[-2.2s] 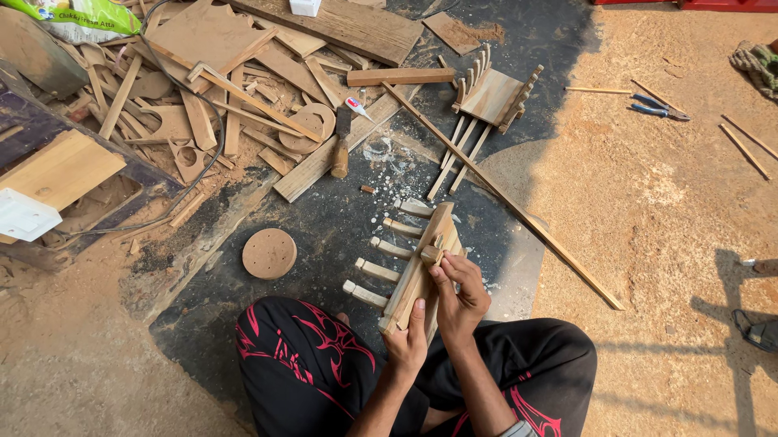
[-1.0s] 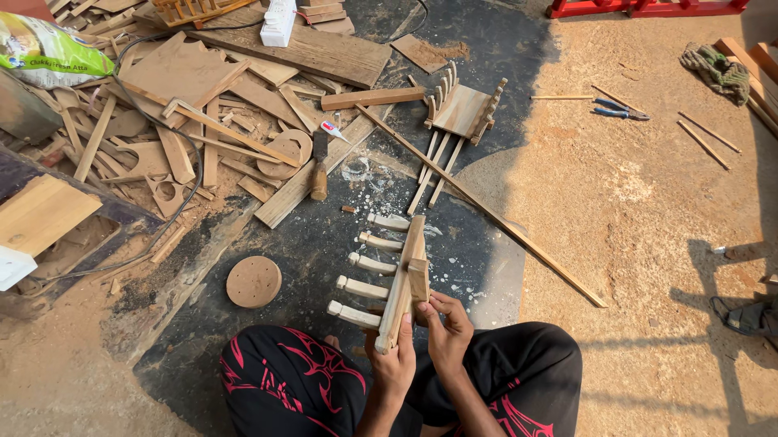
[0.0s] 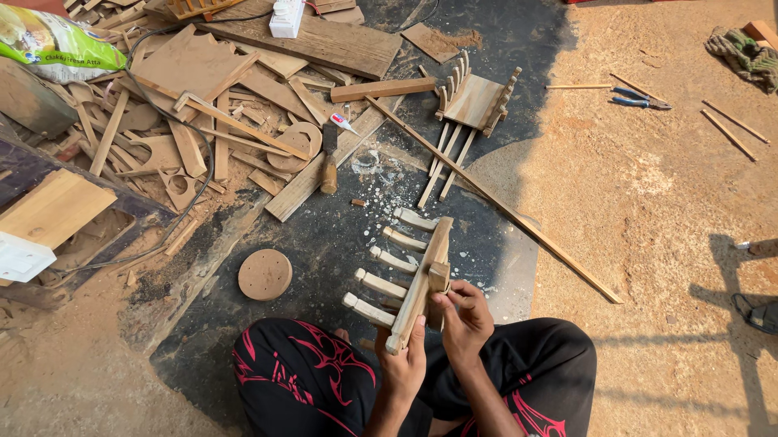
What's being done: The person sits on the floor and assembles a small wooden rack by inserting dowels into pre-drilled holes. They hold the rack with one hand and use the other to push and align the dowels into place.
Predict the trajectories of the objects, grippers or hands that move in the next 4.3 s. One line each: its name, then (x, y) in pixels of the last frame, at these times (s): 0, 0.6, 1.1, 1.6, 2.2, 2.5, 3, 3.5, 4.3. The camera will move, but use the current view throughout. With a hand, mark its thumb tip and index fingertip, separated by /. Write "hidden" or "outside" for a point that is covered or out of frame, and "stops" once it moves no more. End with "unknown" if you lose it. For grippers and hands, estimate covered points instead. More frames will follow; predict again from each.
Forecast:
wooden rack with curved pegs and crossbar: (417, 284) (429, 299) (418, 283) (410, 277) (405, 285) (386, 280) (372, 288) (376, 292) (380, 287)
small folded sandpaper piece: (444, 291) (452, 280) (448, 281) (441, 280) (438, 294) (427, 298) (414, 298) (417, 297) (430, 304)
left hand: (422, 321)/(420, 313) (435, 331)/(431, 320) (425, 317)/(417, 306) (416, 314)/(410, 303) (411, 318)/(403, 305) (388, 312)/(381, 302) (362, 324)/(352, 307) (365, 317)/(353, 303) (377, 316)/(368, 305)
right hand: (441, 297)/(449, 299) (455, 293)/(458, 291) (442, 294)/(446, 293) (437, 292)/(443, 291) (431, 305)/(438, 305) (422, 304)/(429, 305) (409, 311)/(421, 312) (416, 312)/(427, 312) (426, 314)/(437, 315)

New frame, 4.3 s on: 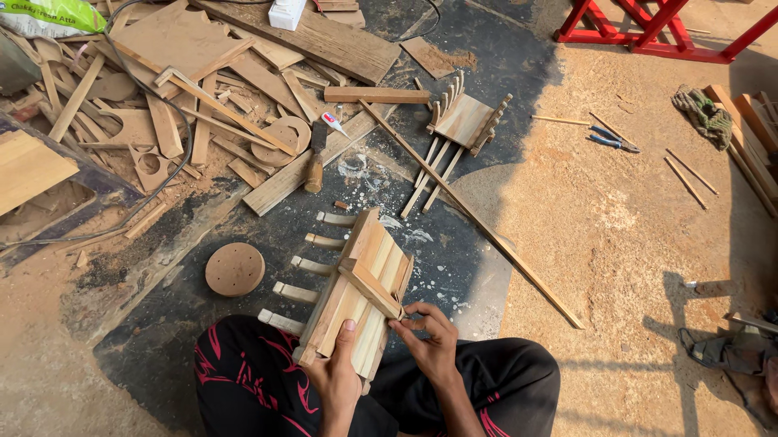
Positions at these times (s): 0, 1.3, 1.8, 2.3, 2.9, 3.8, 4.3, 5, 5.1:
wooden rack with curved pegs and crossbar: (354, 293) (350, 293) (347, 294) (344, 295) (337, 295) (338, 296) (335, 294) (374, 294) (367, 292)
small folded sandpaper piece: (401, 314) (397, 310) (400, 308) (397, 309) (389, 310) (396, 302) (398, 301) (418, 294) (422, 300)
left hand: (348, 322)/(339, 309) (343, 315)/(335, 301) (338, 316)/(328, 301) (329, 313)/(323, 300) (331, 318)/(320, 302) (317, 318)/(306, 302) (310, 317)/(298, 299) (373, 335)/(364, 319) (364, 339)/(354, 320)
right hand: (396, 324)/(407, 326) (396, 316)/(400, 305) (397, 315)/(401, 304) (397, 317)/(400, 304) (392, 318)/(393, 306) (387, 326)/(396, 315) (384, 325)/(390, 318) (396, 313)/(411, 311) (403, 315)/(416, 312)

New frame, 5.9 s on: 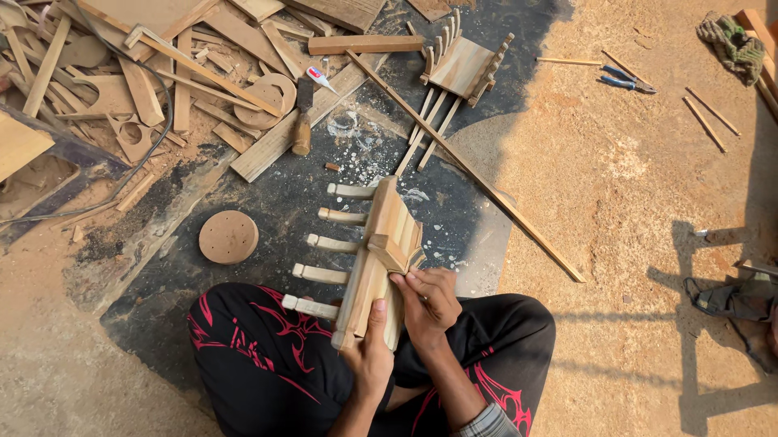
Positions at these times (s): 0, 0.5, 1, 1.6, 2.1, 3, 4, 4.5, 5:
small folded sandpaper piece: (415, 260) (399, 242) (404, 248) (410, 243) (410, 245) (429, 250) (443, 245) (418, 262) (416, 256)
left hand: (379, 304)/(374, 292) (384, 301)/(377, 298) (392, 304)/(384, 294) (394, 311)/(380, 292) (386, 303)/(378, 288) (406, 310)/(389, 288) (383, 301)/(375, 289) (378, 306)/(370, 290) (386, 306)/(376, 286)
right hand: (397, 273)/(412, 275) (381, 255)/(399, 260) (409, 256)/(413, 244) (420, 241)/(418, 241) (422, 245)/(423, 243) (433, 248)/(435, 246) (450, 225)/(446, 230) (430, 255)/(431, 251) (419, 266)/(421, 248)

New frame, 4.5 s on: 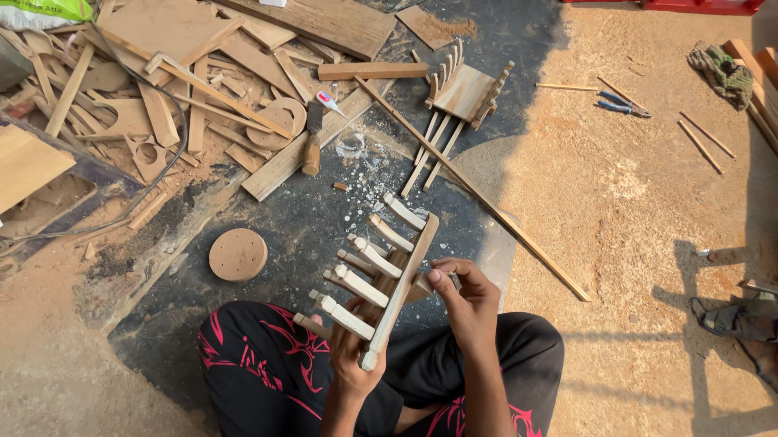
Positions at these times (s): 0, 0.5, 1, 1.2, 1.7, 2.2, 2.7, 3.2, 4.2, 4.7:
small folded sandpaper piece: (425, 280) (423, 274) (421, 268) (415, 267) (435, 266) (430, 265) (437, 267) (439, 271) (443, 274) (449, 277)
left hand: (385, 325)/(378, 308) (393, 325)/(383, 304) (385, 319)/(374, 302) (383, 321)/(373, 303) (409, 335)/(395, 305) (397, 328)/(386, 318) (400, 330)/(390, 319) (393, 325)/(388, 320) (400, 329)/(392, 323) (402, 321)/(396, 319)
right hand: (437, 273)/(438, 270) (426, 284)/(428, 266) (422, 286)/(425, 271) (417, 286)/(419, 272) (440, 284)/(443, 274) (438, 280)/(436, 271) (442, 282)/(438, 276) (443, 287)/(439, 281) (446, 286)/(444, 281) (452, 289)/(450, 281)

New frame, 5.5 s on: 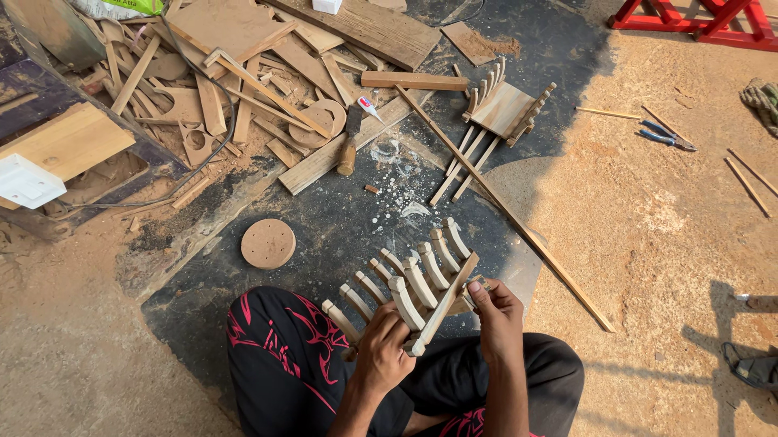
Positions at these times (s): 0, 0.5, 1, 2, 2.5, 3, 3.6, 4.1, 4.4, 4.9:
wooden rack with curved pegs and crossbar: (416, 299) (421, 302) (424, 303) (415, 299) (415, 265) (411, 256) (408, 277) stops
small folded sandpaper piece: (472, 291) (479, 286) (484, 290) (473, 299) (511, 291) (475, 287) (436, 281) (433, 287) stops
left hand: (414, 331)/(413, 323) (413, 333)/(415, 329) (415, 336)/(417, 331) (406, 334)/(408, 315) (395, 295)/(391, 282) (391, 270)/(386, 262) (406, 299)/(395, 285) stops
right hand: (475, 286)/(470, 284) (472, 289)/(469, 293) (476, 290)/(482, 300) (466, 295)/(477, 307) (520, 283)/(509, 289) (475, 290)/(471, 288) (438, 281)/(441, 288) (433, 287)/(437, 291) stops

